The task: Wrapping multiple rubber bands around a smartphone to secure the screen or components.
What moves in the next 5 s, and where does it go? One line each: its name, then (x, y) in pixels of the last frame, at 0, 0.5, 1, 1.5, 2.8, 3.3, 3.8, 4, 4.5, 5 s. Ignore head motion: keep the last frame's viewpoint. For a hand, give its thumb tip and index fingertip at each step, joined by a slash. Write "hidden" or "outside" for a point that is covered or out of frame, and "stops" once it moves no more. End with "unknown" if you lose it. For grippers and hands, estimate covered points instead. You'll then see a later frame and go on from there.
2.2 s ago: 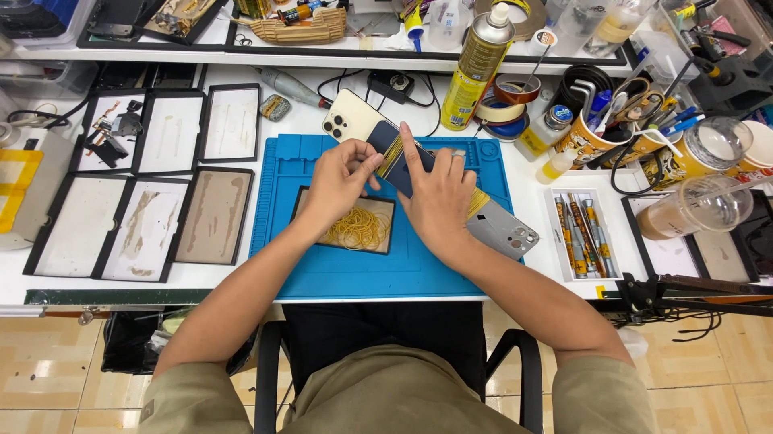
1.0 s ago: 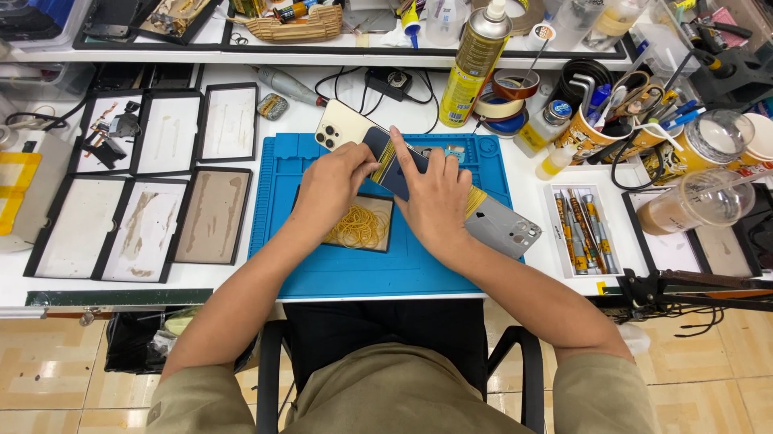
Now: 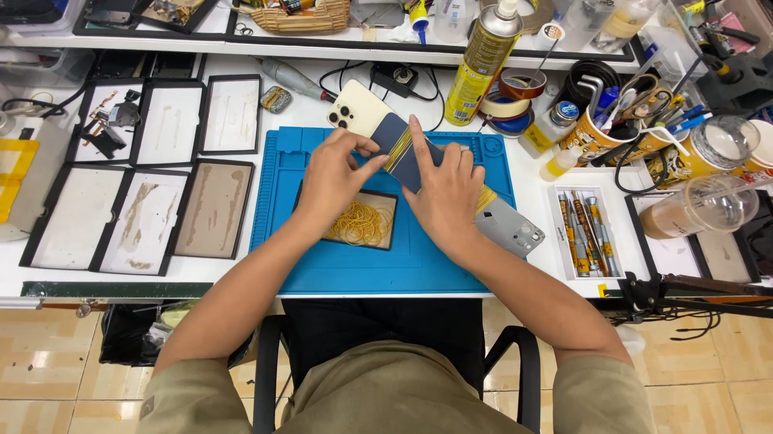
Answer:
left hand: (382, 158)/(375, 151) (378, 154)/(375, 160) (380, 159)/(377, 164) (378, 154)/(377, 157) (361, 158)/(362, 176) (359, 179)/(357, 181) (364, 200)/(362, 199) (389, 168)/(385, 158) (385, 163)/(378, 163) (383, 155)/(380, 159)
right hand: (409, 188)/(412, 122) (406, 192)/(398, 131) (406, 191)/(398, 131) (409, 189)/(404, 128) (415, 185)/(424, 116) (414, 187)/(422, 120) (411, 188)/(419, 122) (409, 190)/(415, 123) (404, 192)/(398, 130) (408, 191)/(404, 126)

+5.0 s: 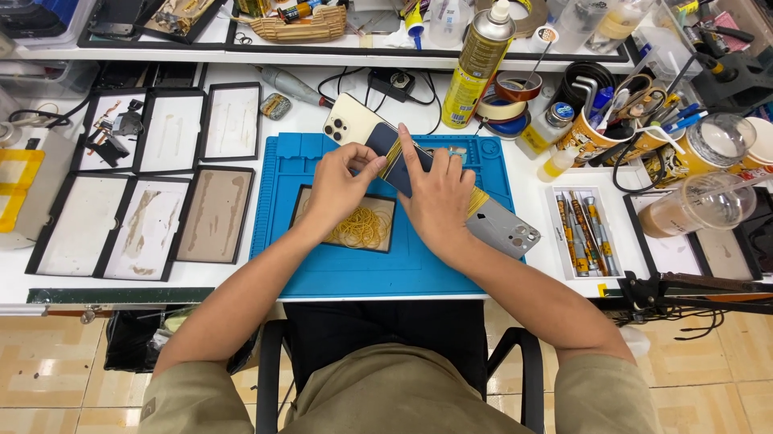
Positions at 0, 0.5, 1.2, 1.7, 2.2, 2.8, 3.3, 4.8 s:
left hand: (380, 158)/(378, 161) (376, 154)/(381, 154) (375, 164)/(378, 165) (366, 155)/(371, 154) (383, 160)/(377, 151) (376, 155)/(373, 162) (381, 153)/(380, 159) (372, 212)/(371, 198)

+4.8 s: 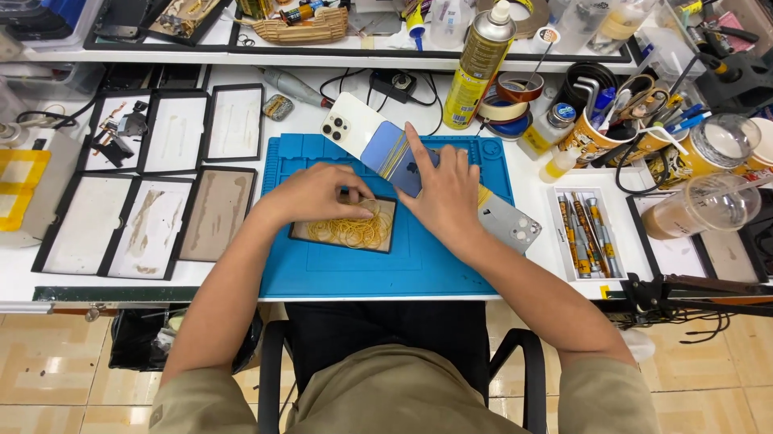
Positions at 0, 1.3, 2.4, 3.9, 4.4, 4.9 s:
left hand: (371, 214)/(370, 200) (374, 164)/(371, 167) (372, 159)/(373, 163) (368, 205)/(364, 214) (380, 178)/(379, 171) (376, 158)/(373, 160)
right hand: (400, 192)/(409, 127) (401, 195)/(408, 136) (404, 194)/(412, 132) (405, 185)/(428, 126) (406, 186)/(426, 126) (398, 192)/(400, 135)

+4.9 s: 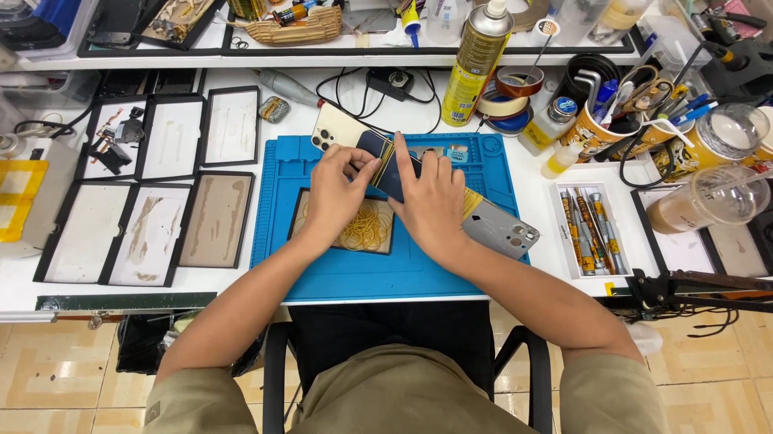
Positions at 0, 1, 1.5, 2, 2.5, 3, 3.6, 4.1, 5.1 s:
three smartphones bound with yellow rubber bands: (424, 181) (404, 190) (453, 150) (433, 166) (426, 175) (426, 177) (426, 175) (430, 165) (428, 167)
left hand: (373, 158)/(371, 161) (249, 92)/(255, 97) (318, 131)/(325, 145) (358, 204)/(353, 202) (379, 165)/(369, 157) (377, 165)/(370, 163) (376, 162)/(374, 165) (345, 136)/(341, 136) (368, 207)/(371, 208)
right hand: (397, 192)/(397, 135) (383, 216)/(383, 147) (421, 163)/(455, 104) (404, 183)/(427, 122) (396, 192)/(413, 130) (397, 192)/(410, 131) (398, 190)/(411, 129) (402, 181)/(426, 115) (402, 186)/(417, 125)

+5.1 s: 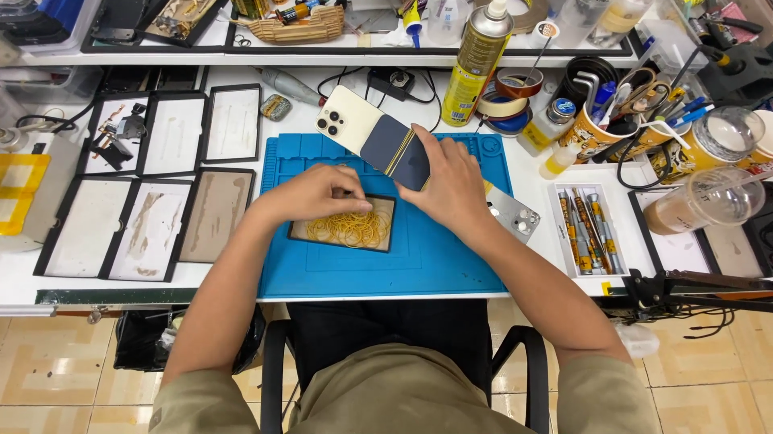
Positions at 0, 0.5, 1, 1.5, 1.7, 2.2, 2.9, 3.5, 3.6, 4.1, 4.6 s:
left hand: (367, 205)/(370, 207) (352, 198)/(342, 195) (349, 195)/(350, 192) (382, 166)/(372, 159) (381, 171)/(376, 163) (377, 173)/(375, 172) (377, 168)/(376, 167) (377, 164)/(372, 161) (378, 167)/(374, 167) stops
right hand: (401, 185)/(416, 125) (401, 187)/(417, 126) (400, 190)/(414, 130) (398, 189)/(412, 128) (395, 188)/(406, 130) (395, 192)/(403, 131) (397, 191)/(407, 129) (397, 193)/(408, 132) (397, 193)/(405, 132) stops

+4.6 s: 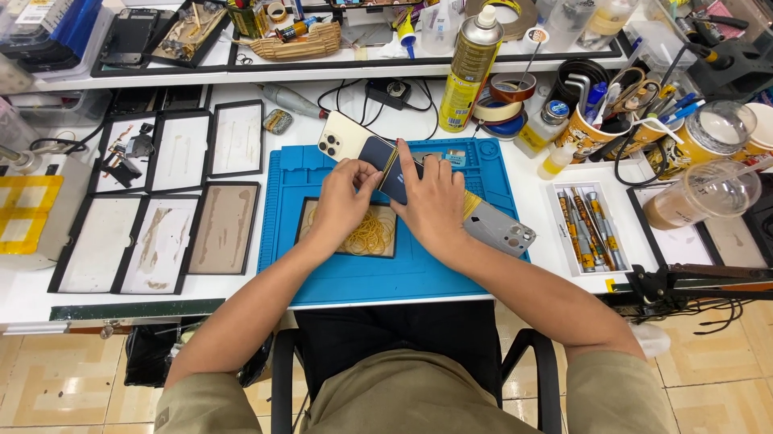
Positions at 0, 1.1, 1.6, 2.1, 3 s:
three smartphones bound with yellow rubber bands: (425, 184) (427, 179) (420, 174) (429, 179) (416, 220)
left hand: (377, 171)/(375, 177) (378, 167)/(378, 173) (307, 124)/(307, 122) (240, 108)/(241, 118) (289, 155)/(292, 150)
right hand: (398, 200)/(401, 140) (399, 196)/(409, 136) (395, 196)/(406, 129) (397, 196)/(412, 139) (392, 245)/(385, 198)

